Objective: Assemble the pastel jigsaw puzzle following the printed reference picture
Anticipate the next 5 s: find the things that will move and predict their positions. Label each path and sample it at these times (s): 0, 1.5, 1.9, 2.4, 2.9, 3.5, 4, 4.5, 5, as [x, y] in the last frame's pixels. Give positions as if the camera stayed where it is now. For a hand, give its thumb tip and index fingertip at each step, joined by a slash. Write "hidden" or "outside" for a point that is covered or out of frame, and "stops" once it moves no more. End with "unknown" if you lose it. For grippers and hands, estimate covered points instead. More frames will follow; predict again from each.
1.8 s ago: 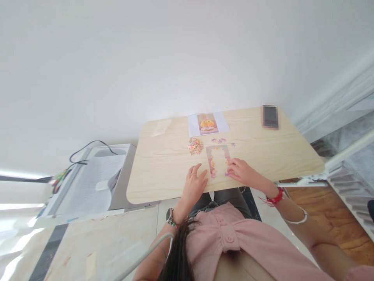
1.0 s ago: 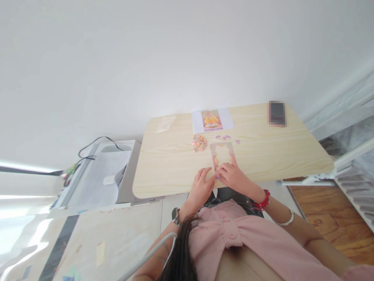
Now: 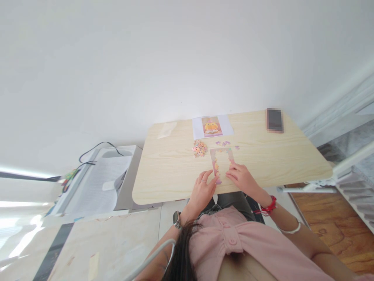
purple puzzle piece: [224, 144] [224, 144] [224, 143] [227, 162] [225, 177] [223, 180] stops
left hand: [214, 185]/[219, 178] [207, 168]/[210, 163] [207, 170]/[210, 165] [209, 175]/[212, 170] [216, 187]/[221, 184] [216, 187]/[221, 183] [216, 187]/[221, 184] [216, 189]/[223, 183] [218, 182]/[222, 178]
right hand: [227, 174]/[226, 177] [224, 144]/[223, 145] [223, 144]/[226, 145] [228, 159]/[229, 162] [226, 179]/[225, 176] [225, 182]/[226, 180] [224, 182]/[225, 181] [224, 180]/[225, 181] [226, 177]/[226, 178]

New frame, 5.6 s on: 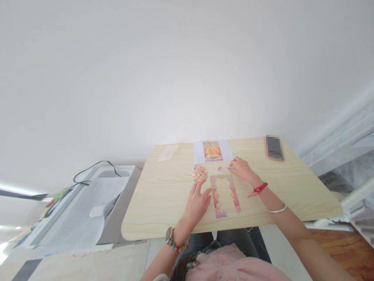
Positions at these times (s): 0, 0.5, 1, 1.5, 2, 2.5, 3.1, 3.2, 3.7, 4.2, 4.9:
purple puzzle piece: [229, 168] [230, 169] [231, 166] [232, 168] [230, 212] stops
left hand: [208, 195]/[213, 190] [208, 198]/[212, 192] [208, 199]/[212, 194] [213, 205]/[217, 200] [220, 222]/[227, 216] [223, 221]/[228, 216] [222, 222]/[228, 216] [222, 222]/[228, 216] [218, 209]/[223, 204] [213, 190]/[216, 186] [212, 195]/[216, 190]
right hand: [230, 169]/[230, 168] [230, 169]/[233, 172] [232, 170]/[231, 169] [233, 168]/[235, 170] [232, 213]/[232, 211] [233, 213]/[232, 211] [231, 213]/[231, 213] [231, 213]/[231, 214] [234, 180]/[232, 183] [221, 169]/[219, 169] [226, 169]/[223, 170]

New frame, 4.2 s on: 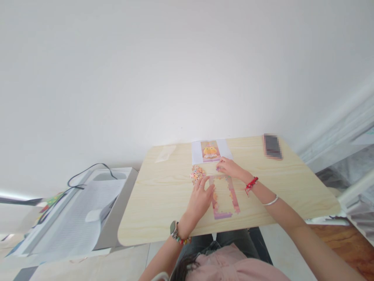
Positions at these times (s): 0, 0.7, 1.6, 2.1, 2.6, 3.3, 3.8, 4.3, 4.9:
purple puzzle piece: [217, 169] [221, 167] [228, 170] [239, 213] stops
left hand: [212, 191]/[215, 187] [210, 197]/[215, 192] [211, 202]/[216, 197] [230, 220]/[235, 217] [234, 221]/[240, 214] [234, 221]/[240, 215] [224, 220]/[230, 213] [218, 216]/[222, 211] [216, 215]/[220, 207]
right hand: [220, 170]/[217, 169] [224, 169]/[222, 170] [229, 175]/[228, 174] [240, 216]/[237, 213] [240, 215]/[237, 210] [241, 214]/[240, 217] [240, 214]/[234, 206] [239, 213]/[234, 205] [245, 198]/[239, 192]

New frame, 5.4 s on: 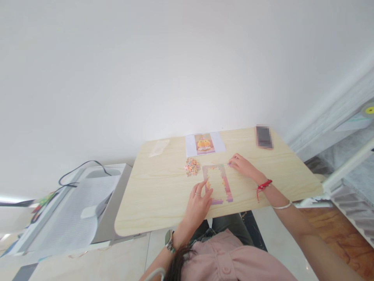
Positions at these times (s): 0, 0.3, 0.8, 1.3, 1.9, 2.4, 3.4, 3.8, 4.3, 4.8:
purple puzzle piece: [230, 164] [234, 167] [235, 166] [233, 173] [226, 200] [226, 200] [225, 200] [226, 200] [225, 201] [224, 197]
left hand: [208, 198]/[213, 191] [207, 199]/[211, 193] [207, 200]/[212, 194] [211, 202]/[215, 196] [217, 208]/[223, 203] [220, 209]/[226, 202] [221, 209]/[226, 202] [208, 200]/[209, 186] [207, 196]/[205, 175] [207, 192]/[204, 174]
right hand: [232, 166]/[229, 165] [234, 169]/[233, 168] [236, 169]/[235, 169] [232, 178]/[233, 178] [226, 201]/[227, 199] [227, 201]/[226, 200] [231, 203]/[225, 202] [230, 197]/[227, 184] [227, 193]/[221, 169] [226, 189]/[219, 167]

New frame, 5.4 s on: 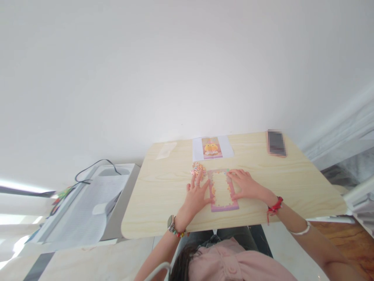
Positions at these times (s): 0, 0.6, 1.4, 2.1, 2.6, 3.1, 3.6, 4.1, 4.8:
purple puzzle piece: [214, 209] [213, 220] stops
purple puzzle piece: [219, 209] [219, 219] stops
purple puzzle piece: [225, 208] [225, 219] stops
purple puzzle piece: [236, 207] [236, 217] stops
purple puzzle piece: [231, 208] [231, 218] stops
partly assembled puzzle border: [223, 190] [222, 197] stops
pile of colorful puzzle pieces: [198, 170] [198, 170] [200, 172] [212, 168] stops
left hand: [212, 202]/[210, 182] [211, 211]/[208, 189] [198, 177]/[195, 171] [202, 173]/[210, 167] [199, 177]/[210, 169] [199, 179]/[210, 171] [198, 181]/[210, 172] [193, 174]/[203, 166] [196, 173]/[205, 166]
right hand: [233, 199]/[226, 175] [233, 208]/[225, 182] [201, 174]/[196, 172] [218, 169]/[214, 167] [220, 170]/[214, 169] [221, 172]/[216, 172] [222, 172]/[215, 171] [227, 167]/[220, 166] [223, 165]/[215, 163]

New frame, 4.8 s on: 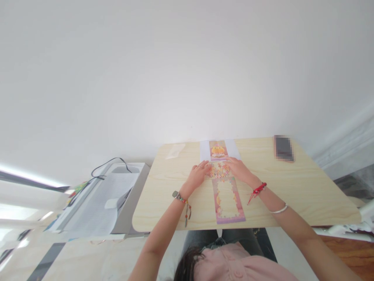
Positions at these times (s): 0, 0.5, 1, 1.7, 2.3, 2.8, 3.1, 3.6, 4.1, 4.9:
left hand: [203, 173]/[212, 167] [196, 180]/[209, 169] [202, 181]/[215, 172] [201, 184]/[213, 175] [212, 190]/[217, 183] [219, 180]/[222, 178] [221, 175]/[221, 177] [210, 188]/[213, 184] [215, 192]/[219, 190] [211, 189]/[216, 186]
right hand: [229, 168]/[222, 165] [238, 171]/[230, 168] [232, 177]/[223, 174] [230, 173]/[224, 170] [224, 171]/[224, 172] [230, 173]/[230, 172] [231, 177]/[231, 175] [224, 186]/[222, 187] [225, 188]/[225, 188] [222, 185]/[223, 183]

